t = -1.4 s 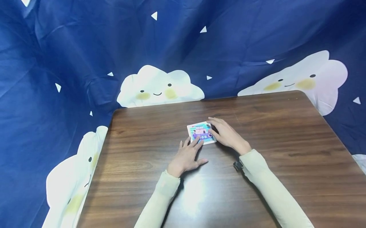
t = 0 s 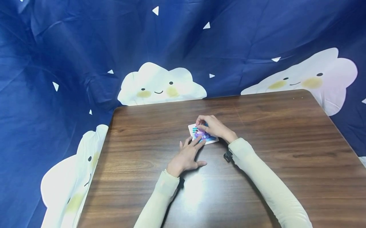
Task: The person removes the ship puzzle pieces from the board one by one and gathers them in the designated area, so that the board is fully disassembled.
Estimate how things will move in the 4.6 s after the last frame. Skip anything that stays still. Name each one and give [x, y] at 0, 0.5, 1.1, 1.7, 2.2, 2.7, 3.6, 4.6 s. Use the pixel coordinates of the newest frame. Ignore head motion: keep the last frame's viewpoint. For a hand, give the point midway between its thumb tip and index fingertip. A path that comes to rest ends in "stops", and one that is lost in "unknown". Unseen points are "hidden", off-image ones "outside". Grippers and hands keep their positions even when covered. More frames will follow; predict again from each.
teal and white corner puzzle piece: [196, 129] [202, 124] [219, 121] stops
right hand: [202, 126] [209, 120] [225, 118] [223, 118] [224, 115] [214, 116] [206, 125] [208, 124]

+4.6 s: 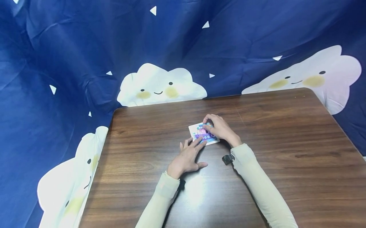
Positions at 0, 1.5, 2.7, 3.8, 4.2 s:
blue and pink edge puzzle piece: [201, 127] [224, 115] [222, 117] [230, 119] [230, 119]
right hand: [208, 125] [231, 113] [225, 115] [210, 127] [210, 128]

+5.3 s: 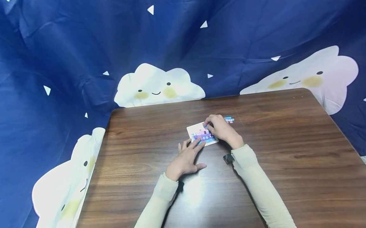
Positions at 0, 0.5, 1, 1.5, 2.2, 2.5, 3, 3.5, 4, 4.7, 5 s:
turquoise corner puzzle piece: [207, 125] [214, 121] [233, 115] [238, 118] stops
right hand: [210, 125] [218, 118] [238, 112] [244, 115] [243, 116] [237, 114] [221, 116] [209, 123] [206, 127] [204, 133] [204, 134]

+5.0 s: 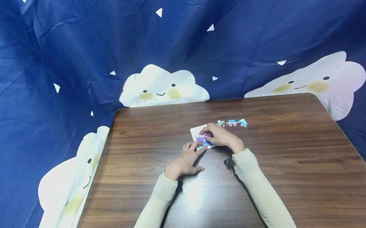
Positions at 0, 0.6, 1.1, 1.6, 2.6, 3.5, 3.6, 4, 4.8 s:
purple and blue edge puzzle piece: [199, 137] [200, 138] [201, 137] [216, 128] [222, 132] hidden hidden hidden hidden
right hand: [207, 136] [208, 135] [208, 134] [222, 125] [227, 131] [216, 128] [214, 129] [208, 131] [207, 132]

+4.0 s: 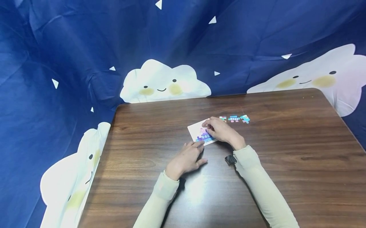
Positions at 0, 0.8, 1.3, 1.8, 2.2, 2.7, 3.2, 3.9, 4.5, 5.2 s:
pink and purple center puzzle piece: [204, 132] [204, 132] [204, 132] [204, 132] [204, 131] [206, 130] [211, 127] [233, 124] [235, 129] [235, 128]
right hand: [209, 128] [208, 129] [209, 129] [210, 129] [210, 129] [210, 129] [216, 125] [237, 120] [240, 125] [240, 123]

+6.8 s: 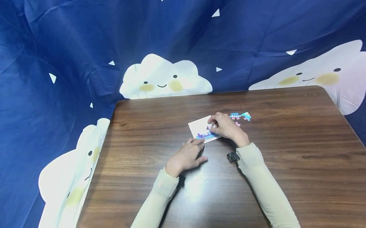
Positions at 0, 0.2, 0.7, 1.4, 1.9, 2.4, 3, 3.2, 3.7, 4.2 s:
purple puzzle piece with life ring: [212, 128] [212, 128] [212, 128] [212, 127] [212, 128] [212, 127] [212, 129] [213, 128] [223, 122] [241, 119]
right hand: [214, 127] [213, 127] [213, 129] [214, 129] [215, 128] [216, 126] [217, 128] [218, 128] [228, 120] [247, 118]

